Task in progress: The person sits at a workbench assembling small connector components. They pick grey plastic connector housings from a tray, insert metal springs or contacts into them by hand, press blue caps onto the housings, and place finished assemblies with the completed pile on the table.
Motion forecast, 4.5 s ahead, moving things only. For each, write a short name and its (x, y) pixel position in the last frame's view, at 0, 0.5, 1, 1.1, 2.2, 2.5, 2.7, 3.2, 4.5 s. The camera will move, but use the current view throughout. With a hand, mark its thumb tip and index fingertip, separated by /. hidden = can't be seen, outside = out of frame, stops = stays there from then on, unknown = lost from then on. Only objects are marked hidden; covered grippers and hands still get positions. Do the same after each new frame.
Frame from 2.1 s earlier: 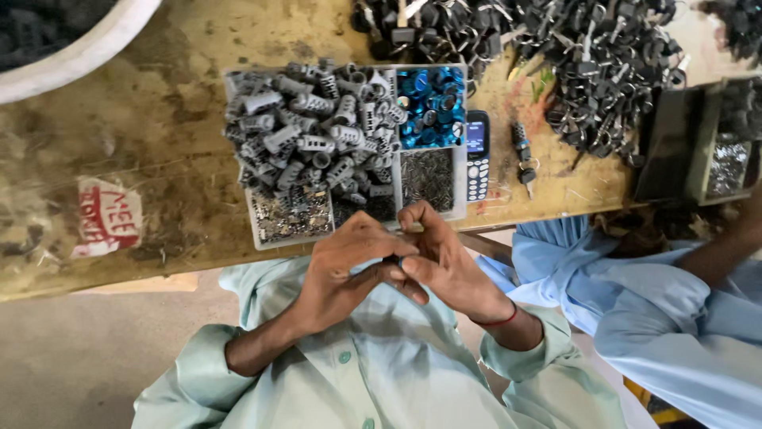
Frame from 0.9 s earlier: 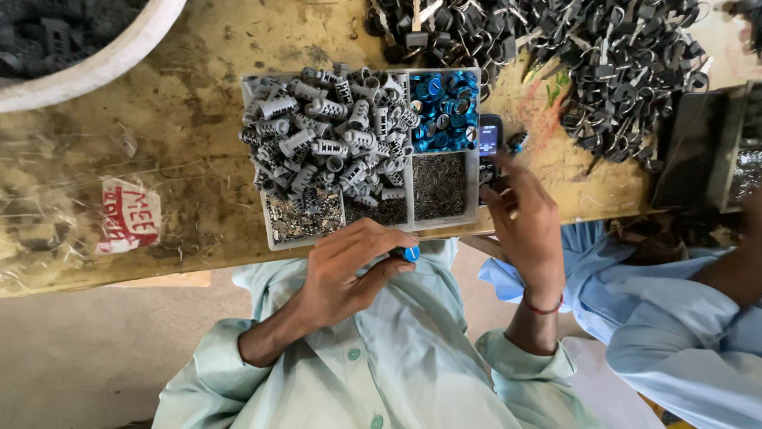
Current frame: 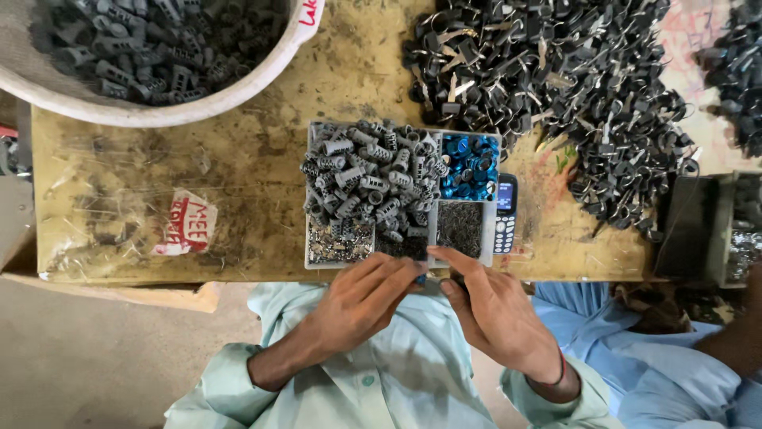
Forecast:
grey cylinder housing with blue cap: (418, 279) (427, 312) hidden hidden hidden hidden hidden hidden hidden
left hand: (407, 289)/(417, 266) (425, 327)/(420, 298) (367, 268)/(363, 257) (353, 252)/(351, 245) (339, 259)/(345, 245) (359, 263)/(366, 248) (392, 260)/(397, 246) (408, 263)/(416, 247) (405, 260)/(406, 256)
right hand: (446, 287)/(444, 247) (430, 328)/(427, 260) (470, 219)/(463, 228) (441, 252)/(440, 239) (430, 255)/(430, 244) (428, 250)/(428, 242) (429, 247)/(427, 245) (429, 254)/(416, 260) (421, 257)/(430, 223)

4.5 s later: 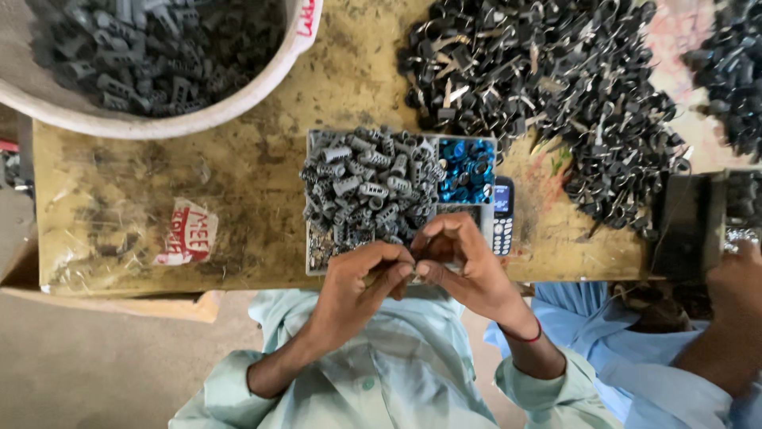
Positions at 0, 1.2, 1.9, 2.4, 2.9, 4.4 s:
left hand: (406, 268)/(407, 264) (414, 274)/(416, 266) (415, 270)/(417, 262) (414, 276)/(418, 265) (418, 280)/(422, 266) (420, 277)/(426, 272)
right hand: (421, 264)/(431, 230) (504, 422)/outside unknown

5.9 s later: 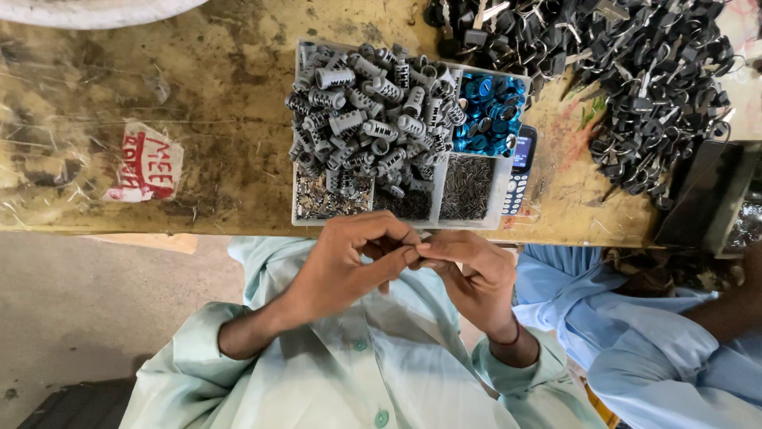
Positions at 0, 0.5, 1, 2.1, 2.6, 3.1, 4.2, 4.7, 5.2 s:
grey cylinder housing: hidden (442, 221) (426, 227) (422, 245) (415, 240) (416, 232) (429, 232) (419, 222) (409, 221)
black-headed keys on a ring: hidden hidden hidden hidden hidden hidden hidden (650, 93) (722, 111)
left hand: (411, 254)/(416, 248) (415, 275)/(417, 271) (408, 245)/(414, 246) (411, 260)/(403, 262) (409, 248)/(402, 246) (411, 243)/(415, 229) (421, 256)/(433, 232) (424, 231)/(436, 214) (420, 234)/(430, 213)
right hand: (431, 256)/(428, 246) (419, 216)/(423, 202) (433, 236)/(433, 212) (440, 247)/(425, 235) (440, 246)/(427, 236) (463, 201)/(466, 186) (440, 247)/(436, 224) (645, 106)/(655, 102) (741, 111)/(738, 122)

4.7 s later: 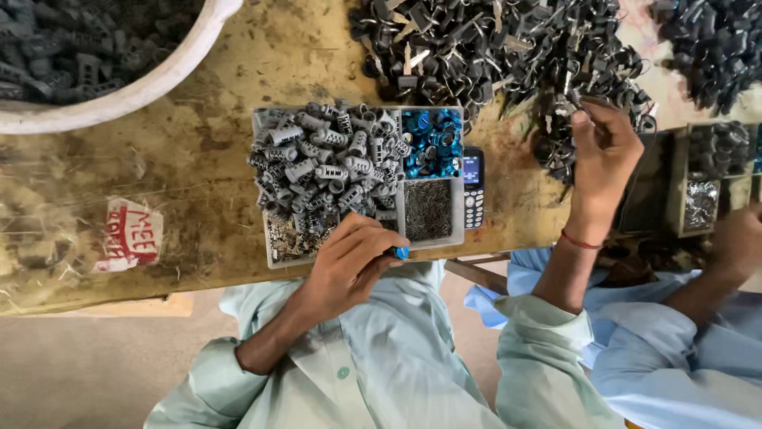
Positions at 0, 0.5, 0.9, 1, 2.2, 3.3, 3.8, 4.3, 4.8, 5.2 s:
grey cylinder housing: (392, 250) (381, 251) (391, 260) (397, 267) hidden hidden (507, 185) stops
blue metal cap: (401, 253) (393, 253) (401, 261) (406, 268) hidden hidden (511, 198) stops
black-headed keys on a ring: (574, 105) (636, 111) (473, 256) (422, 259) (433, 249) hidden (518, 216) stops
left hand: (396, 259)/(401, 240) (391, 261)/(395, 241) (395, 270)/(398, 248) (397, 274)/(401, 250) (391, 292)/(415, 266) (387, 294)/(401, 267) (313, 252)/(311, 243) (317, 251)/(312, 245) (334, 257)/(336, 241) (356, 255)/(356, 239)
right hand: (575, 115)/(583, 110) (655, 108)/(655, 117) (480, 261)/(485, 256) (444, 264)/(439, 261) (451, 212)/(458, 208) (422, 277)/(405, 248) (507, 208)/(520, 174) (402, 242)/(390, 218) (394, 233)/(398, 225) (394, 240)/(390, 227)

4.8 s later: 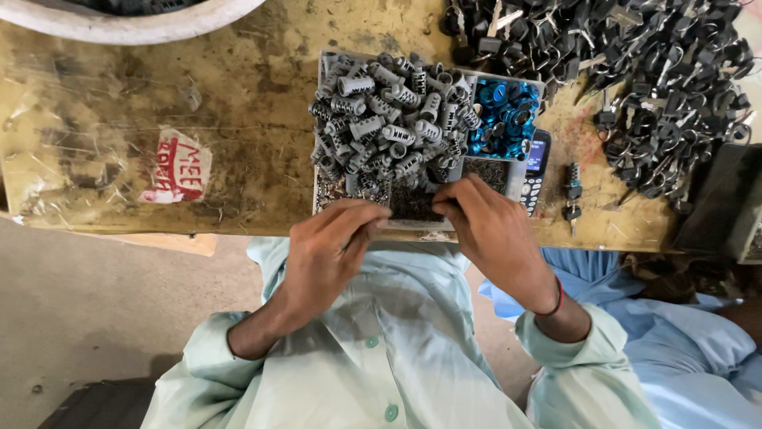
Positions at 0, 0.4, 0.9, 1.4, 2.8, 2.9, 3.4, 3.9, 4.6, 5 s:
grey cylinder housing: hidden (432, 179) hidden hidden hidden (517, 213) hidden hidden (510, 201) (451, 231)
left hand: (376, 223)/(382, 207) (398, 225)/(402, 208) (418, 224)/(425, 210) (421, 227)/(429, 210) (422, 235)/(422, 228) (423, 235)/(423, 230) (430, 238)/(433, 231) (432, 247)/(434, 241) (427, 248)/(427, 250) (434, 240)/(434, 242)
right hand: (440, 209)/(446, 201) (438, 216)/(437, 201) (448, 218)/(443, 223) (443, 215)/(438, 217) (484, 207)/(487, 196) (490, 197)/(492, 190) (439, 246)/(450, 236) (444, 246)/(463, 239) (472, 172)/(481, 163) (464, 235)/(466, 198)

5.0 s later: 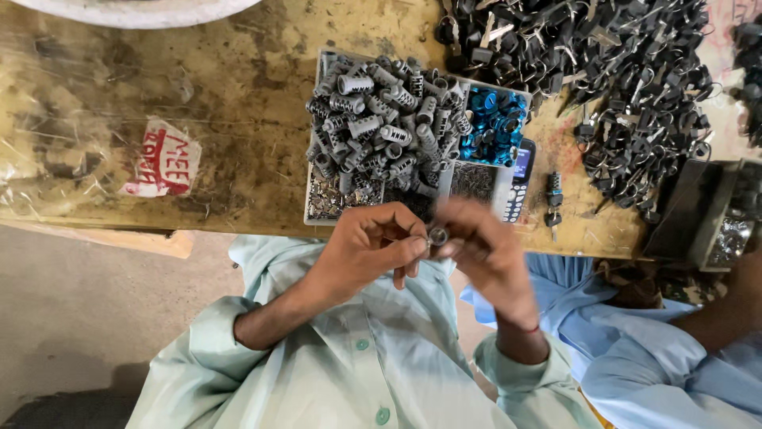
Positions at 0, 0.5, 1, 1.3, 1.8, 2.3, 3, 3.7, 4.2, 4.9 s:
grey cylinder housing: (437, 236) (429, 248) (631, 228) (569, 243) (482, 265) (438, 256) (428, 255) (415, 244) (427, 236) (426, 232)
left hand: (420, 244)/(420, 246) (420, 254)/(406, 258) (415, 268)/(411, 268) (421, 285)/(417, 283) (432, 276)/(434, 275) (428, 267)/(418, 268) (421, 267)/(408, 269) (407, 256)/(415, 239) (406, 239)/(420, 234) (399, 247)/(422, 238)
right hand: (449, 240)/(452, 203) (445, 244)/(433, 233) (622, 256)/(621, 234) (624, 254)/(627, 250) (496, 261)/(495, 247) (448, 253)/(445, 242) (447, 259)/(437, 246) (454, 232)/(457, 207) (484, 149)/(495, 132) (453, 246)/(456, 217)

